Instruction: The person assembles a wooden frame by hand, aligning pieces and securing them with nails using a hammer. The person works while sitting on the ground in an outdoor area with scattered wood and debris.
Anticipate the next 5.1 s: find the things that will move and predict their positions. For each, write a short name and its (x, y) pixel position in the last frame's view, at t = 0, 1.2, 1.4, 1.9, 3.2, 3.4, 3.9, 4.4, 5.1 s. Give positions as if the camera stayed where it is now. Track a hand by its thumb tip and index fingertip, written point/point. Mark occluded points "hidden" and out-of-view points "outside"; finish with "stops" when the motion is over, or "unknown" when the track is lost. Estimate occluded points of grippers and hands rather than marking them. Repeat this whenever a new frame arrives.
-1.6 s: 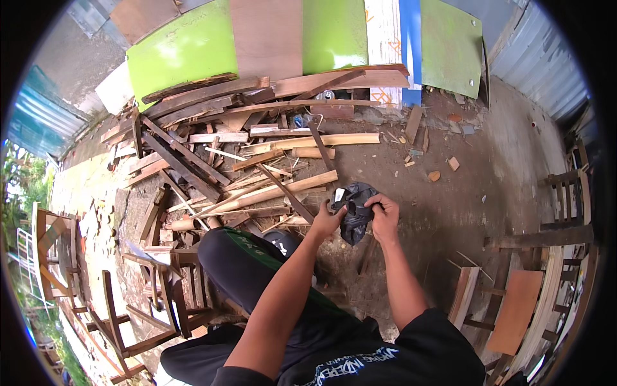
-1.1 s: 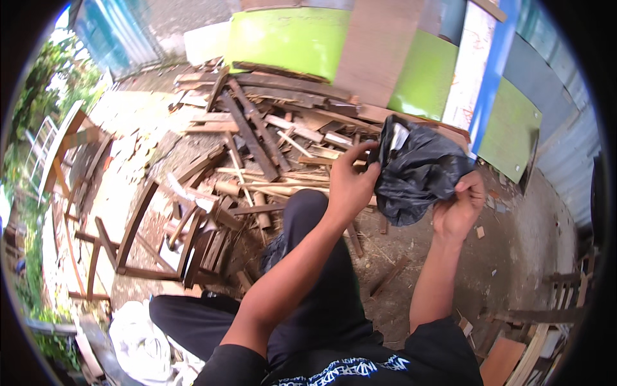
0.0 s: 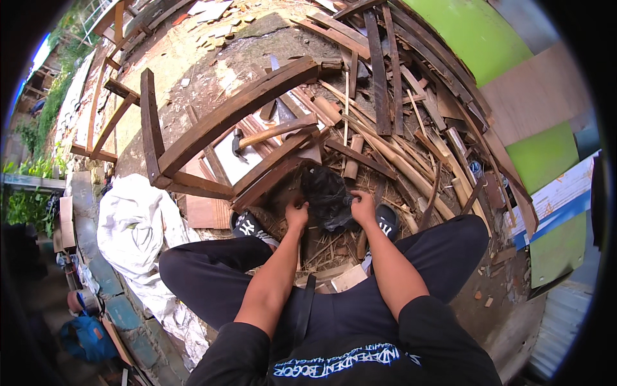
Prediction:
black plastic bag: (328, 198) (338, 213) (334, 207) (325, 201) stops
dark wooden frame: (207, 140) (207, 140) (207, 140) (207, 140) (207, 140) (212, 147) (206, 151) (202, 157) (207, 158)
small metal nail: hidden hidden hidden hidden hidden (161, 116) (155, 146) (162, 152) (165, 158)
left hand: (307, 203)/(302, 196) (310, 210)/(303, 202) (313, 210)/(304, 199) (308, 205)/(305, 194) (153, 120)/(188, 116) (153, 116)/(187, 112) (167, 126)/(172, 114) (162, 135)/(168, 123) (166, 135)/(171, 117)
right hand: (356, 197)/(352, 191) (327, 207)/(327, 201) (327, 199)/(327, 196) (330, 156)/(335, 156) (200, 23)/outside (158, 102)/(154, 83) (159, 144)/(153, 129) (167, 149)/(159, 134) (170, 153)/(162, 146)

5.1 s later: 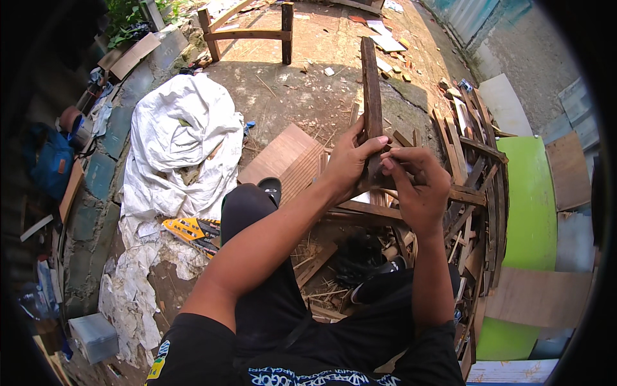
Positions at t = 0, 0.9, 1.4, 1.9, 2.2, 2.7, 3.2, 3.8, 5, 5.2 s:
dark wooden frame: (376, 178) (385, 174) (387, 174) (393, 177) (395, 176) (395, 179) (392, 183) (382, 182) (375, 181) (373, 181)
small metal nail: (384, 159) (388, 161) (388, 161) (390, 167) (390, 167) (388, 170) (385, 174) (381, 168) (373, 164) (376, 163)
right hand: (390, 161)/(394, 153) (399, 165)/(407, 152) (400, 164)/(408, 153) (402, 167)/(411, 158) (403, 167)/(413, 159) (402, 170)/(409, 162) (395, 174)/(406, 167) (392, 171)/(399, 164) (378, 170)/(383, 165) (383, 168)/(387, 161)

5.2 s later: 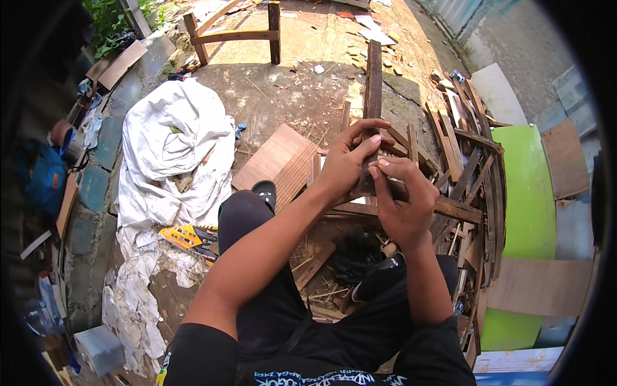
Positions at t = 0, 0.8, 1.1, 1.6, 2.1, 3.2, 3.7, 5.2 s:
small metal nail: (370, 165) (372, 165) (370, 165) (365, 164) (380, 155) hidden hidden (371, 168)
left hand: (379, 139)/(388, 127) (371, 160)/(375, 158) (364, 163)/(371, 162) (362, 166)/(362, 162) (367, 152)/(365, 119) (373, 135)/(372, 126) (374, 136)/(376, 124) (381, 137)/(384, 132)
right hand: (378, 170)/(382, 163) (380, 173)/(383, 169) (379, 170)/(384, 169) (373, 167)/(378, 166) (388, 160)/(389, 162) (371, 200)/(385, 181) (375, 200)/(388, 178) (382, 169)/(386, 161)

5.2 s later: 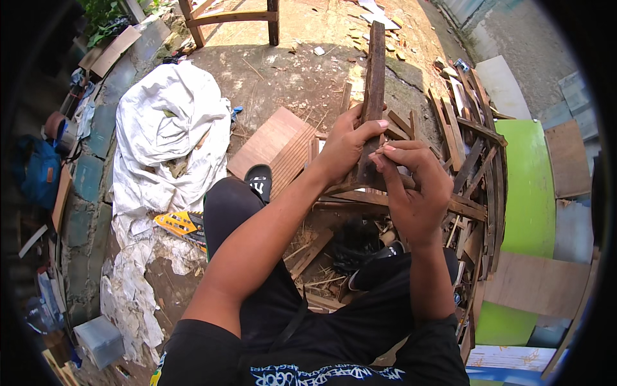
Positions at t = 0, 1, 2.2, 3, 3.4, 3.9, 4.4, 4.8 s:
claw hammer with wooden handle: hidden hidden hidden hidden hidden hidden (418, 160) (525, 233)
left hand: (385, 123)/(387, 117) (385, 124)/(386, 119) (379, 131)/(382, 117) (379, 128)/(383, 113) (375, 124)/(378, 111) (373, 122)/(375, 109) (371, 122)/(374, 109) (376, 123)/(379, 113)
right hand: (385, 158)/(390, 149) (377, 163)/(384, 161) (368, 173)/(375, 161) (376, 171)/(383, 154) (556, 216)/(556, 188) (387, 179)/(390, 171) (419, 179)/(425, 181) (531, 220)/(517, 222)

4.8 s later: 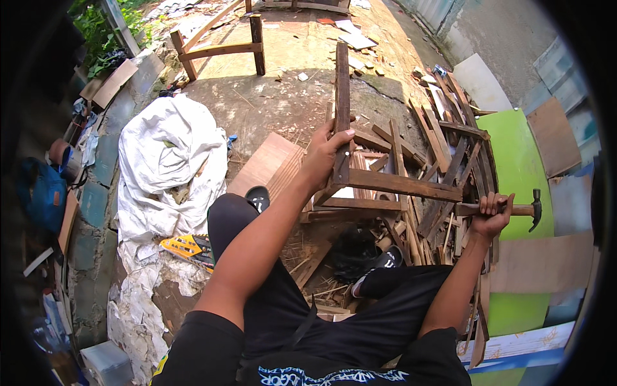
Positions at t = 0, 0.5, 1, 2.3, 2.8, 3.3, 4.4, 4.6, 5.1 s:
claw hammer with wooden handle: (511, 209) (392, 217) (376, 183) (363, 183) (361, 184) (361, 187) (370, 190) (379, 193) (408, 200)
small metal nail: (343, 154) (343, 154) (343, 154) hidden (348, 160) (341, 155) (349, 167) (347, 158) (350, 160)
left hand: (350, 132)/(354, 125) (349, 130)/(353, 119) (352, 130)/(356, 122) (326, 132)/(330, 116) (344, 172)/(344, 155) (342, 172)/(339, 164) (343, 177)/(342, 171) (343, 173)/(341, 166) (346, 170)/(343, 166)
right hand: (515, 197)/(501, 201) (362, 210)/(357, 195) (347, 178)/(353, 159) (338, 178)/(347, 161) (340, 179)/(349, 163) (337, 183)/(343, 174) (338, 190)/(349, 174) (347, 199)/(356, 185) (393, 193)/(397, 183)

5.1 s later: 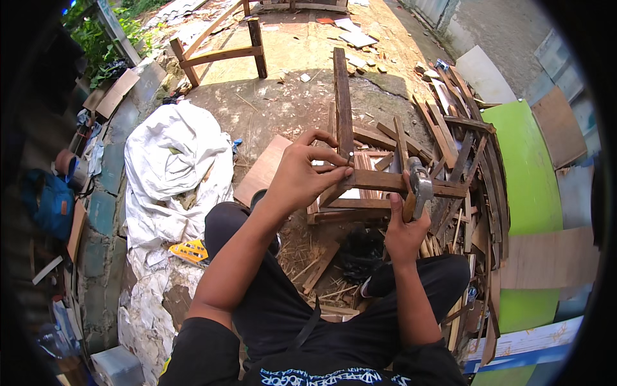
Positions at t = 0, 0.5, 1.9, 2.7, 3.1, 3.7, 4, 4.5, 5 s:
claw hammer with wooden handle: (413, 199) (414, 199) (424, 137) (410, 136) (427, 144) (403, 152) (395, 161) stops
left hand: (348, 172)/(345, 167) (346, 172)/(344, 168) (351, 173)/(347, 166) (350, 174)/(347, 168) (349, 173)/(346, 165) (351, 174)/(346, 165) (352, 190)/(349, 164) stops
right hand: (397, 193)/(401, 182) (398, 197)/(403, 189) (419, 163)/(415, 127) (415, 165)/(415, 131) (413, 175)/(408, 141) (410, 169)/(406, 144) (403, 176)/(400, 158) stops

